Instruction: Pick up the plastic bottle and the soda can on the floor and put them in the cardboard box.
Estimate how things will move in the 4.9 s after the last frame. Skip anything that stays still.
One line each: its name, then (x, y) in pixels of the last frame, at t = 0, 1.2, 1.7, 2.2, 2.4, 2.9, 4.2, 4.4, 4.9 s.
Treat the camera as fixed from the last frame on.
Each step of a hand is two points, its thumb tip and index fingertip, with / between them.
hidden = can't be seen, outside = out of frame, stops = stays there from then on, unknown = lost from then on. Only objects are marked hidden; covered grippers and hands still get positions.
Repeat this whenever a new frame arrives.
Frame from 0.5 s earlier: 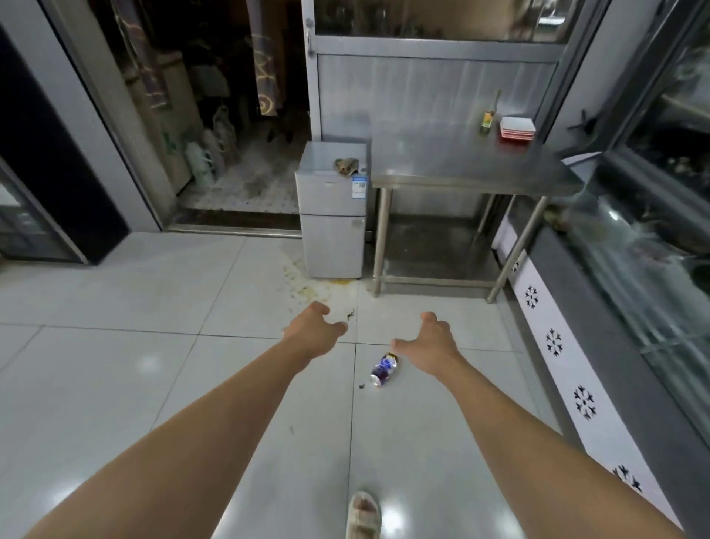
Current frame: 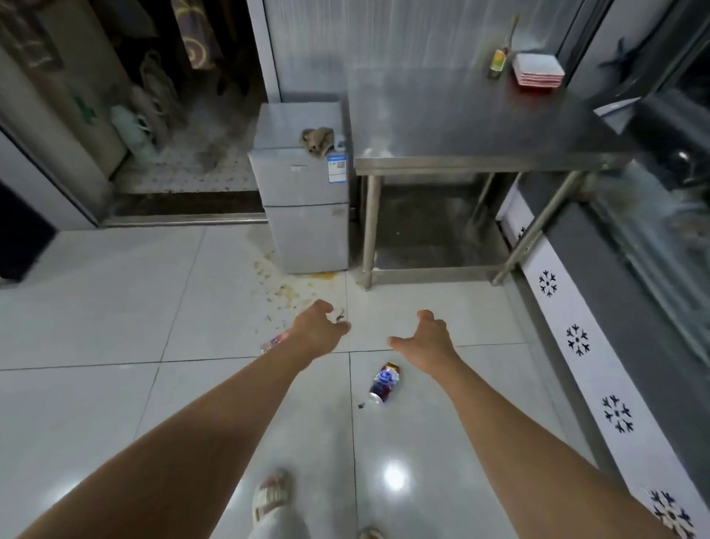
dented blue and silver Pabst can: (385, 382) (385, 382) (382, 379) (331, 348) (314, 344) (315, 343) (424, 209) (492, 226) outside
clear plastic bottle with pink label: (277, 340) (277, 340) (277, 340) (277, 340) (277, 340) (285, 342) (371, 176) (421, 167) (660, 412)
left hand: (349, 318)/(333, 306) (368, 347)/(367, 340) (355, 358)/(355, 351) (308, 340)/(306, 332) (290, 341)/(286, 333) (287, 349)/(280, 337) (372, 192)/(367, 170) (421, 189)/(419, 160) (654, 483)/(645, 376)
right hand: (388, 337)/(418, 314) (380, 371)/(398, 376) (383, 383)/(393, 385) (335, 347)/(340, 347) (318, 343)/(323, 343) (319, 342)/(324, 340) (434, 211)/(444, 216) (508, 232)/(520, 240) outside

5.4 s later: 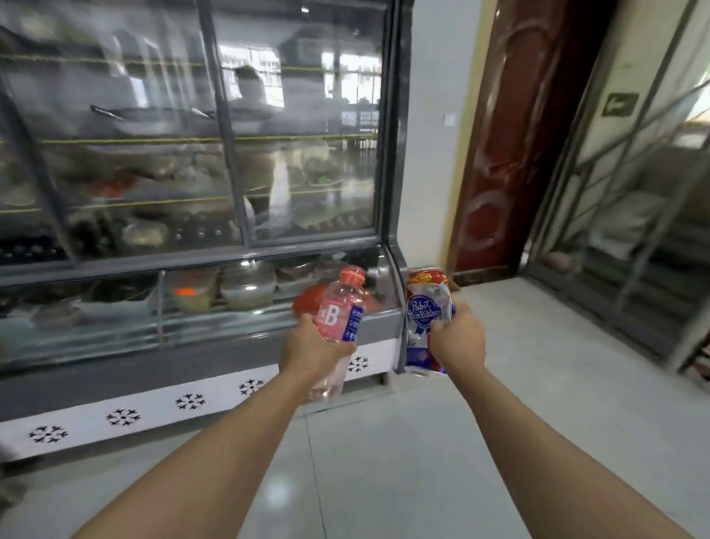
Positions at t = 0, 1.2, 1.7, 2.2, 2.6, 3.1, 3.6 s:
dented blue and silver Pabst can: (427, 320) (535, 219) (511, 206) (485, 203) (463, 217) (448, 252) (437, 290)
clear plastic bottle with pink label: (336, 331) (490, 217) (475, 202) (460, 202) (443, 218) (434, 253) (430, 292)
left hand: (359, 344)/(328, 324) (503, 219)/(483, 213) (485, 201)/(469, 199) (468, 202)/(455, 201) (450, 216)/(438, 219) (440, 251)/(430, 255) (435, 290)/(425, 295)
right hand: (440, 320)/(445, 311) (541, 216)/(545, 214) (515, 202)/(518, 201) (488, 200)/(490, 200) (465, 214)/(466, 215) (447, 250)/(450, 251) (437, 288)/(439, 288)

